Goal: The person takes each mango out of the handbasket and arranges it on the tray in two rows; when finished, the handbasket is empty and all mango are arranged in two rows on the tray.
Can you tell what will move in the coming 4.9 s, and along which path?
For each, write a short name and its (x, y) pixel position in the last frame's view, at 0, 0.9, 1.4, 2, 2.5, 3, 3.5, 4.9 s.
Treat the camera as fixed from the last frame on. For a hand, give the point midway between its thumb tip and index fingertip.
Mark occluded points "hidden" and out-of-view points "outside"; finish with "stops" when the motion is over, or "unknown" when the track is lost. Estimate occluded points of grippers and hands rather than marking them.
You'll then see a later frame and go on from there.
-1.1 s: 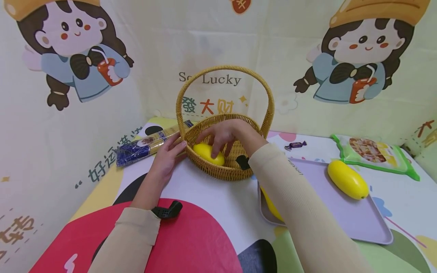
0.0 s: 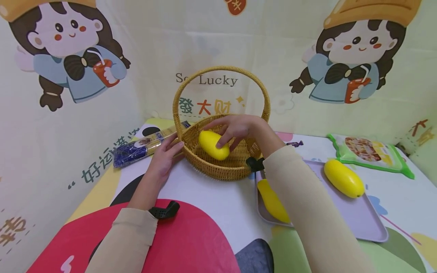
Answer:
yellow mango: (214, 145) (230, 142) (245, 143) (266, 154) (294, 167) (325, 179) (347, 195) (361, 214)
right hand: (208, 139) (226, 135) (242, 138) (265, 150) (295, 162) (327, 174) (349, 190) (366, 209)

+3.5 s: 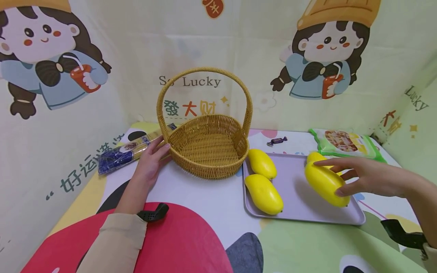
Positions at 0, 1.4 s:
yellow mango: (326, 184) (340, 201)
right hand: (328, 179) (345, 196)

